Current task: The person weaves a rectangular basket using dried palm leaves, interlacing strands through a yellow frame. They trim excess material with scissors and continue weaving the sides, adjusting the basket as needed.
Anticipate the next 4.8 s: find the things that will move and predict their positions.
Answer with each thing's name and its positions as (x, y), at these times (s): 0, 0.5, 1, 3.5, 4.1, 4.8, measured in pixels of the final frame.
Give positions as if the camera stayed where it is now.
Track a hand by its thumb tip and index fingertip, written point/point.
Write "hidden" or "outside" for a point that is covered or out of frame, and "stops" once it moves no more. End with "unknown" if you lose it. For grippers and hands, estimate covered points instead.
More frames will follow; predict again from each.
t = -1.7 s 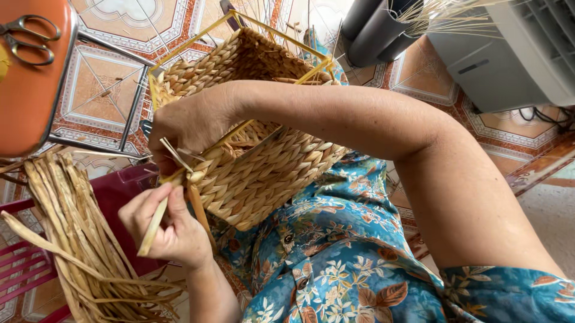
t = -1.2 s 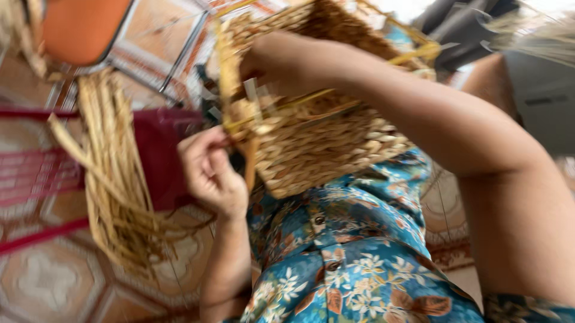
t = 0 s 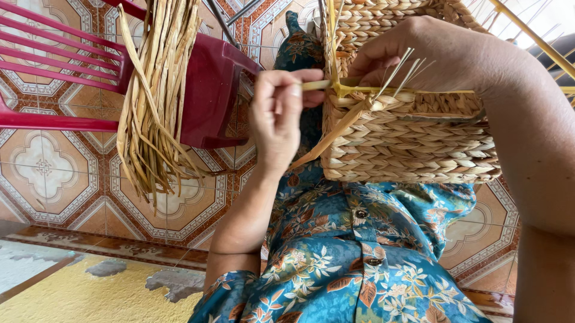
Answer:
woven rectangular basket with yellow frame: (409, 94) (410, 88) (426, 95) (411, 77) (411, 77) (389, 90)
metal scissors: hidden hidden hidden (16, 18) (382, 123) (444, 93)
short dried palm leaf strand: (319, 85) (278, 74) (260, 102) (226, 68) stops
left hand: (293, 84)/(297, 84) (216, 56)/(224, 58) (179, 132)/(165, 128) (113, 24)/(106, 4) (376, 228)/(384, 224) (378, 45)/(344, 35)
right hand: (366, 84)/(355, 72) (396, 11)/(389, 19) (357, 92)/(344, 58) outside (382, 192)/(394, 125) (437, 147)/(449, 79)

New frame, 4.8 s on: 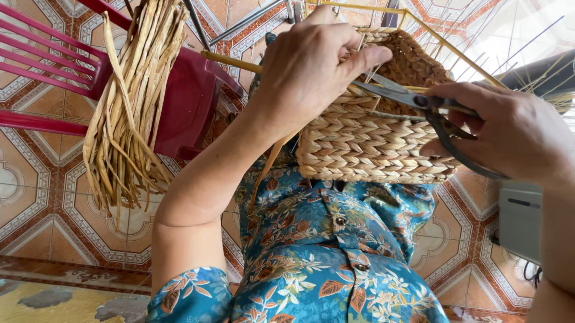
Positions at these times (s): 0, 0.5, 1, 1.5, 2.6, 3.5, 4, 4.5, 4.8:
woven rectangular basket with yellow frame: (382, 103) (383, 101) (386, 100) (396, 107) (395, 100) (389, 103) (402, 94) (398, 97) (396, 94)
metal scissors: (429, 108) (424, 103) (467, 92) (371, 161) (434, 145) outside hidden hidden hidden
left hand: (384, 60)/(353, 50) (383, 55)/(359, 59) (285, 19)/(280, 34) (342, 98)/(346, 76) (347, 73)/(346, 72) outside outside outside (291, 120)/(274, 103)
right hand: (424, 153)/(434, 96) (423, 133)/(421, 90) (441, 122)/(458, 79) (387, 159)/(364, 142) (416, 159)/(436, 126) (438, 91)/(442, 79) (441, 91)/(439, 91) (439, 87)/(436, 91) (364, 105)/(360, 81)

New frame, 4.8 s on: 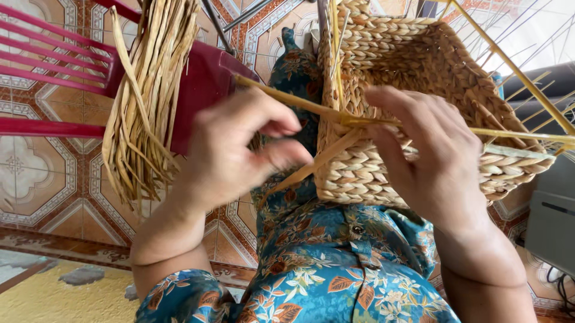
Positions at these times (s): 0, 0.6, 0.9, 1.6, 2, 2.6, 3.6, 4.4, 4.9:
woven rectangular basket with yellow frame: (418, 112) (410, 123) (410, 120) (391, 122) (383, 95) (380, 90) (393, 91) (386, 91) (391, 91)
short dried palm leaf strand: (289, 99) hidden hidden hidden hidden (469, 112) (491, 149) (504, 108) (514, 78)
long dried palm leaf strand: (313, 166) (288, 145) (279, 138) (365, 157) (422, 168) (522, 62) (380, 76) (359, 97) (369, 103)
left hand: (303, 147)/(286, 125) (330, 123)/(324, 114) (335, 98)/(343, 89) (245, 53)/(252, 44) (271, 78)/(262, 58) (429, 82)/(435, 83) (494, 112)/(509, 88) (466, 112)/(472, 95) (480, 91)/(481, 92)
right hand: (382, 127)/(378, 105) (362, 108)/(352, 95) (372, 110)/(375, 103) outside (526, 95)/(525, 91) (517, 87)/(521, 88) (507, 91)/(507, 90) (541, 87)/(537, 84) (514, 87)/(522, 88)

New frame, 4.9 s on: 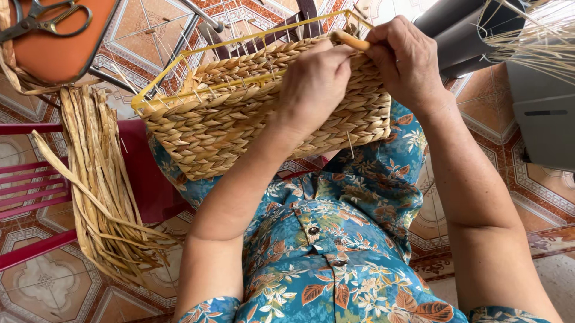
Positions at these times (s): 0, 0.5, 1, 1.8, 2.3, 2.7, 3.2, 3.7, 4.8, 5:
short dried palm leaf strand: (352, 41) (347, 62) (329, 71) (330, 67) (331, 77) stops
long dried palm leaf strand: (261, 117) (292, 181) (312, 128) (311, 136) (314, 144) stops
long curved dried palm leaf strand: (90, 196) (90, 196) (90, 196) (90, 196) (90, 196) (110, 200) (115, 206) (280, 149) (242, 239) (235, 239)
left hand: (353, 57)/(355, 56) (363, 72)/(364, 59) (311, 79)/(309, 75) (253, 122)/(250, 110) (102, 158)/(94, 149) (71, 171)/(67, 172) (62, 136)/(68, 131) (290, 171)/(284, 135) (320, 291)/(302, 277) (318, 280)/(301, 267)
right hand: (374, 41)/(377, 40) (364, 47)/(366, 46) (372, 46)/(376, 50) (379, 42)/(386, 45) (442, 64)/(435, 73) unknown

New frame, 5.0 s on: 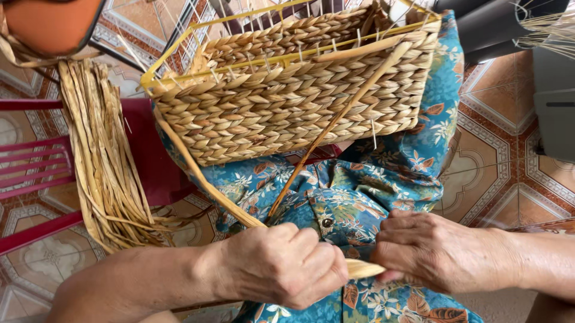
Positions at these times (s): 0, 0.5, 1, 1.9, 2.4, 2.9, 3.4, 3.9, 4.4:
woven rectangular basket with yellow frame: (292, 83) (292, 83) (282, 78) (286, 77) (283, 79) (281, 75) (284, 75) stops
long dried palm leaf strand: (331, 126) (331, 126) (331, 126) (331, 126) (324, 66) (316, 0) outside (467, 5) (324, 26)
long curved dried palm leaf strand: (247, 220) (270, 107) (266, 129) (267, 105) (272, 140) (343, 72) (334, 123) (324, 143) (338, 141)
left hand: (339, 264)/(321, 250) (365, 121)/(370, 75) (370, 52)/(375, 39) (392, 37)/(387, 28) (353, 62)/(363, 39) (340, 48)/(337, 28) (365, 35)/(368, 32) (370, 36)/(371, 29) (374, 52)/(374, 39)
right hand: (381, 283)/(394, 264) (370, 96)/(378, 86) (407, 40)/(411, 28) (401, 47)/(407, 48) (404, 20)/(404, 13) (383, 27)/(387, 25) (389, 23)/(398, 17) (398, 25)/(407, 23) (376, 19)/(381, 18)

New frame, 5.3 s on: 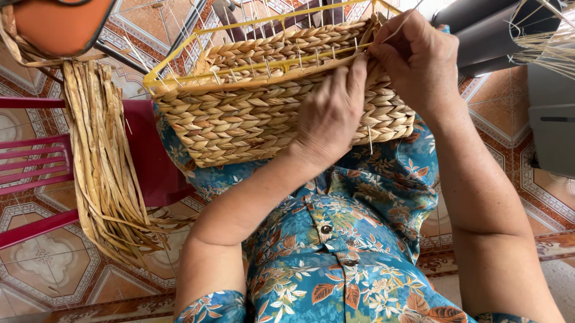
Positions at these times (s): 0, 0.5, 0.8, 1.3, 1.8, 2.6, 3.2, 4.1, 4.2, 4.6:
long dried palm leaf strand: (265, 81) (223, 83) (213, 97) (326, 70) (335, 75) (352, 85) (330, 128) (276, 26) (266, 28) (262, 80)
long curved dried palm leaf strand: (268, 124) (228, 109) (258, 51) (262, 39) (271, 67) (225, 110) (228, 121) (222, 119) (228, 124) (243, 125)
left hand: (356, 78)/(359, 47) (334, 59)/(331, 52) (356, 79)/(344, 66) (347, 74)/(343, 76) (361, 54)/(358, 46) (348, 79)/(337, 51) (321, 78)/(307, 78) (331, 75)/(312, 75) (338, 68)/(322, 68) (344, 68)/(340, 64)
right hand: (378, 41)/(387, 41) (352, 70)/(353, 53) (364, 53)/(370, 45) (368, 45)/(379, 41) (380, 44)/(387, 39) (367, 55)/(361, 52) (367, 49)/(378, 55) (351, 47)/(355, 47) (355, 49)/(358, 47) (352, 47)/(349, 51)

